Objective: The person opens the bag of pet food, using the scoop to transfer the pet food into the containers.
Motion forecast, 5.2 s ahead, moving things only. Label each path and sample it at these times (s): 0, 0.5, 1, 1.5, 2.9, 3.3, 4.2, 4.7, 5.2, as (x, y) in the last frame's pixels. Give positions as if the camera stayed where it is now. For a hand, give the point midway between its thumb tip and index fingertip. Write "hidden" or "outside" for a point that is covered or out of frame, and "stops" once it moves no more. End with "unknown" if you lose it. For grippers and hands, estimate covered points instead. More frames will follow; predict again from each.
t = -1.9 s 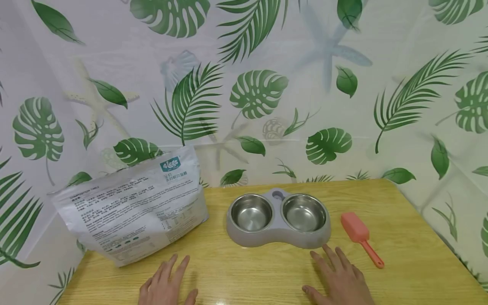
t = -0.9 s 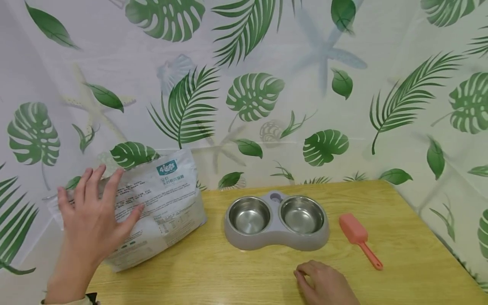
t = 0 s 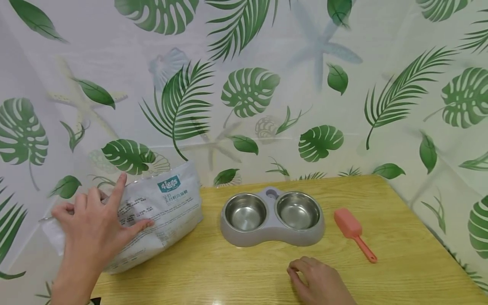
teal and white pet food bag: (131, 219) (144, 235) (157, 247) (161, 244) (152, 242) stops
left hand: (156, 193) (171, 218) (186, 242) (194, 247) (198, 271) (203, 275) (201, 268) (206, 269) (205, 268)
right hand: (292, 262) (269, 244) (226, 236) (226, 239) (217, 249) (213, 256) (216, 250) stops

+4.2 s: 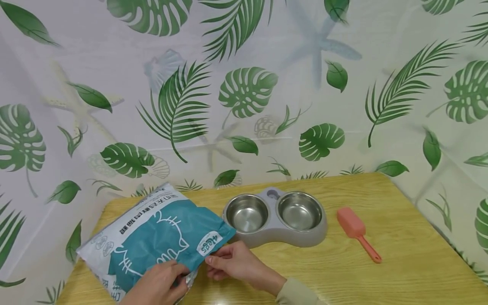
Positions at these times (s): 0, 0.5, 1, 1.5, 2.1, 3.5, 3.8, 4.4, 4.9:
right hand: (217, 252) (217, 257) (216, 254) (222, 249) (217, 260) (219, 258) (222, 259) (225, 263) (229, 256)

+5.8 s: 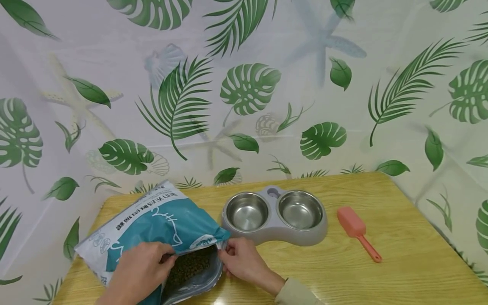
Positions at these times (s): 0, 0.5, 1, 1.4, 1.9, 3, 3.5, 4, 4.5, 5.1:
pink plastic scoop: (357, 229) (357, 229) (357, 229) (357, 229) (357, 229) hidden (281, 236) (208, 272) (206, 283) (205, 274)
left hand: (191, 250) (173, 220) (171, 219) (171, 220) stops
right hand: (229, 248) (228, 249) (239, 248) (297, 226) (361, 237) unknown

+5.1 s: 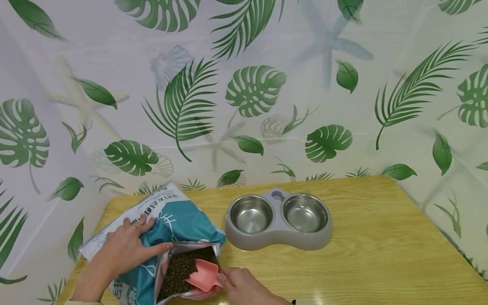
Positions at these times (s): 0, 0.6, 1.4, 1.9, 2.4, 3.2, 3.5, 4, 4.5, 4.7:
pink plastic scoop: (209, 277) (212, 277) (226, 244) (263, 218) (267, 212) (263, 213) (245, 240) (225, 273) (211, 279) (210, 280)
right hand: (226, 271) (233, 272) (248, 244) (275, 221) (277, 219) (276, 216) (266, 237) (245, 267) (226, 274) (225, 275)

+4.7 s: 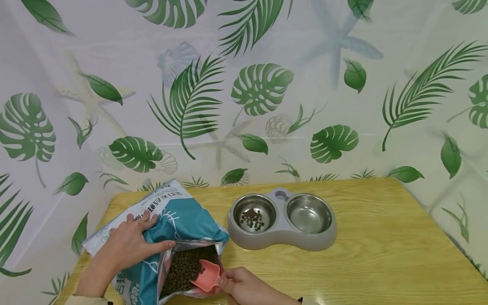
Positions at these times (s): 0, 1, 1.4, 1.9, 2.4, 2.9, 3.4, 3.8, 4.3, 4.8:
pink plastic scoop: (213, 279) (207, 271) (221, 253) (253, 224) (264, 220) (269, 211) (270, 213) (249, 249) (223, 281) (214, 280)
right hand: (227, 274) (231, 271) (244, 254) (266, 226) (275, 218) (278, 219) (278, 216) (271, 248) (243, 273) (229, 272)

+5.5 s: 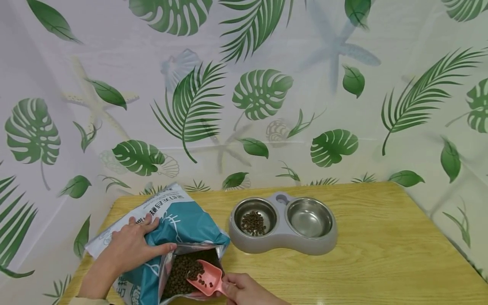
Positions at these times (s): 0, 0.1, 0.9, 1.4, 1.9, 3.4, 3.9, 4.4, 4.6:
pink plastic scoop: (210, 280) (211, 280) (213, 260) (257, 223) (271, 216) (235, 273) (218, 286) (211, 282) (213, 282)
right hand: (229, 276) (229, 276) (236, 261) (270, 225) (280, 221) (261, 269) (235, 281) (229, 276) (232, 276)

